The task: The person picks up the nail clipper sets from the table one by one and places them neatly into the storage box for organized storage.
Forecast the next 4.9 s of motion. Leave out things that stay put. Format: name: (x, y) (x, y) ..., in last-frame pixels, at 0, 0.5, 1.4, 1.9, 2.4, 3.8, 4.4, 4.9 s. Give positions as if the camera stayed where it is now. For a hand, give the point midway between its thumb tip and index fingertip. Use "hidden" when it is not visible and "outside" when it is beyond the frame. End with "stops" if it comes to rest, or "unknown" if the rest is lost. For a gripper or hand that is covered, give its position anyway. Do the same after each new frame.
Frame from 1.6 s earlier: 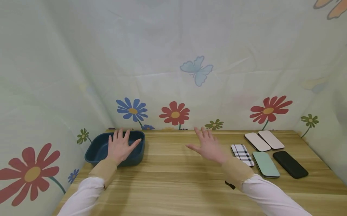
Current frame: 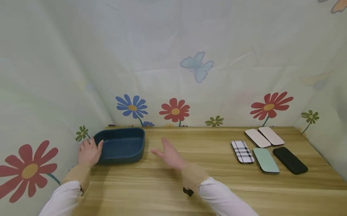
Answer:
dark blue storage box: (119, 145) (119, 145) (118, 144) (119, 145) (122, 145) (136, 144) (143, 145) (149, 145)
left hand: (102, 139) (98, 140) (98, 143) (97, 145) (101, 145) (116, 143) (123, 143) (128, 143)

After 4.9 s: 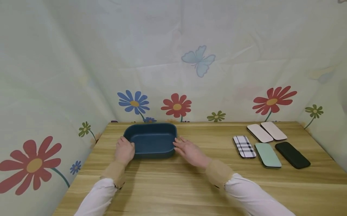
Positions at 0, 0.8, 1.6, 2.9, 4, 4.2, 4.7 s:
dark blue storage box: (151, 140) (159, 140) (162, 140) (177, 143) (186, 147) (188, 147) (191, 148)
left hand: (131, 139) (139, 138) (143, 139) (158, 138) (166, 142) (168, 143) (170, 142)
right hand: (177, 146) (185, 142) (190, 134) unknown

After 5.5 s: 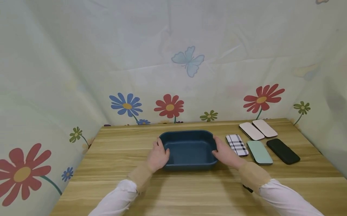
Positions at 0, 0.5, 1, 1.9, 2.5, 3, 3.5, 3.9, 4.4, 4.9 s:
left hand: (166, 142) (168, 143) (168, 143) (174, 135) stops
right hand: (215, 142) (218, 143) (218, 143) (219, 143) (218, 143) (222, 137) (231, 135) (237, 134) (236, 140) (237, 142)

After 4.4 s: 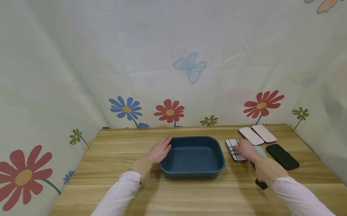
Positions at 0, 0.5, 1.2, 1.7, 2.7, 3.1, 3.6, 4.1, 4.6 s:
plaid nail clipper case: (236, 150) (236, 150) (236, 150) (236, 150) (236, 150) (235, 151) (235, 149) (236, 146) (232, 140)
right hand: (237, 145) (237, 147) (237, 149) (237, 147) (238, 147) (238, 149) (239, 146) (239, 143) (236, 136)

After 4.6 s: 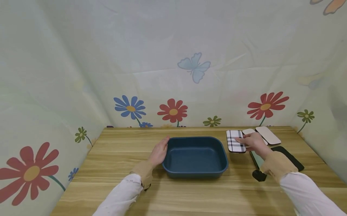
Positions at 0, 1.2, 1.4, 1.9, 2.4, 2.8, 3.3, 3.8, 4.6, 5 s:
plaid nail clipper case: (236, 141) (209, 139) (205, 140) (194, 145) (190, 147) (187, 149) (184, 151) (181, 152) (179, 155) (179, 155)
right hand: (240, 137) (211, 135) (207, 136) (198, 140) (193, 143) (190, 145) (188, 146) (186, 149) (184, 151) (184, 151)

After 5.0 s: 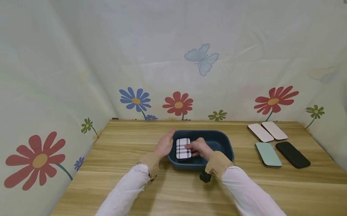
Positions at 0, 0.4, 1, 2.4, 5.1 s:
right hand: (189, 145) (189, 146) (187, 147) (185, 147) (193, 139)

